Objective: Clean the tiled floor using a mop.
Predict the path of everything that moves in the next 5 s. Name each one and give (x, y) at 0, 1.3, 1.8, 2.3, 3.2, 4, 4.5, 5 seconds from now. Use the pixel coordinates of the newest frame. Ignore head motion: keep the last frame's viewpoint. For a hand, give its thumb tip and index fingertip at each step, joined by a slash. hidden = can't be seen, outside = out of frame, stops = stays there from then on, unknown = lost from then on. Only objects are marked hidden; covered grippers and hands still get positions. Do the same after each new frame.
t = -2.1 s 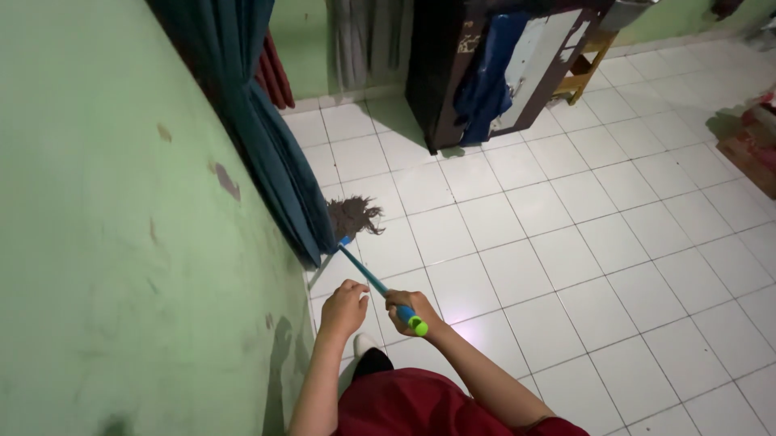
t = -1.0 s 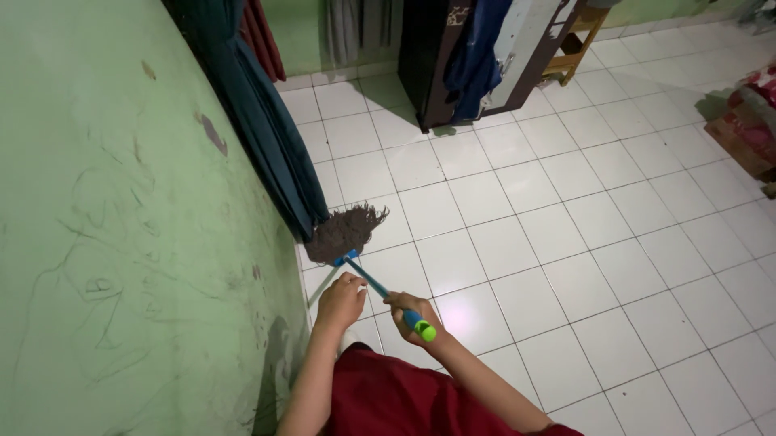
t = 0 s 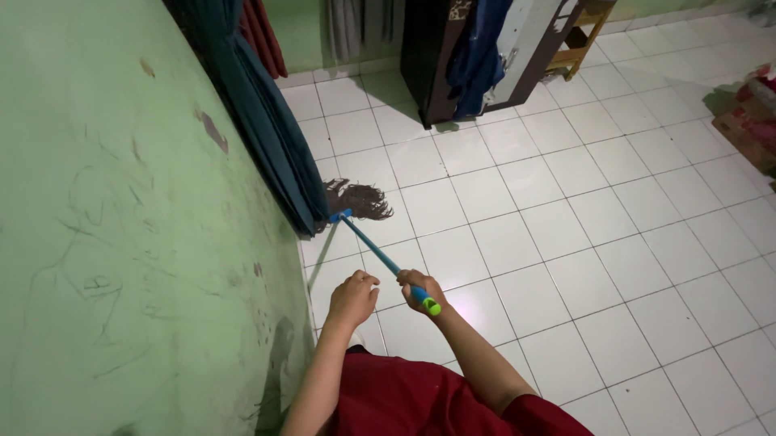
string mop with blue handle: (366, 241) (381, 264) (390, 237) (390, 230) (395, 250) (400, 257) (407, 269) (406, 269)
left hand: (376, 290)/(376, 285) (376, 286)/(376, 280) (376, 285)/(376, 280) (379, 284)/(379, 278) (385, 285)/(385, 277) (387, 286)/(387, 277) (398, 281)/(399, 269) (394, 282)/(396, 270)
right hand: (405, 284)/(399, 280) (393, 310)/(394, 308) (405, 290)/(403, 285) (403, 281)/(401, 276) (418, 287)/(416, 284) (421, 276)/(435, 268) (440, 273)/(451, 273) (441, 263)/(448, 287)

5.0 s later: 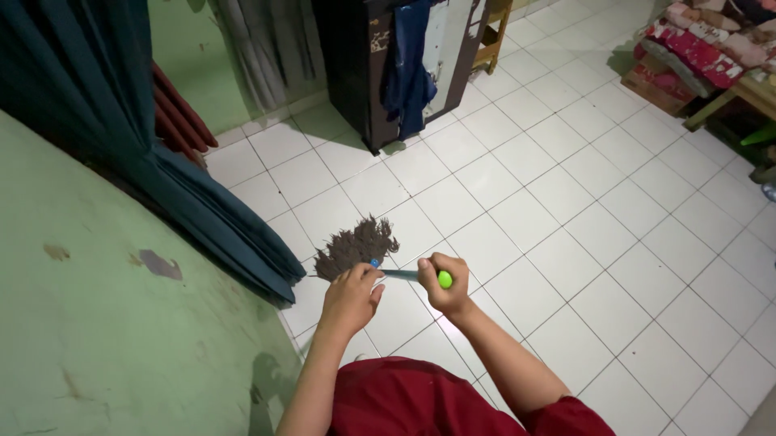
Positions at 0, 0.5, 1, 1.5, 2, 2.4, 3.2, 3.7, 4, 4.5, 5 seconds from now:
string mop with blue handle: (389, 272) (393, 265) (391, 264) (393, 264) (393, 264) (396, 258) (395, 241) (397, 279) (398, 286) stops
left hand: (381, 288)/(380, 276) (373, 284)/(372, 270) (382, 276)/(379, 263) (378, 275)/(376, 265) (381, 277)/(378, 268) (382, 277)/(380, 270) (382, 281)/(382, 274) (376, 284)/(376, 276) (380, 286)/(379, 279) (385, 288)/(383, 283) (392, 297)/(389, 293)
right hand: (422, 259)/(433, 281) (413, 274)/(442, 275) (398, 263)/(407, 257) (423, 257)/(424, 264) (435, 252)/(439, 276) (454, 241)/(463, 268) (437, 258)/(446, 278) (419, 253)/(435, 274) (415, 265)/(429, 284) (415, 280)/(428, 296) (422, 293)/(426, 309)

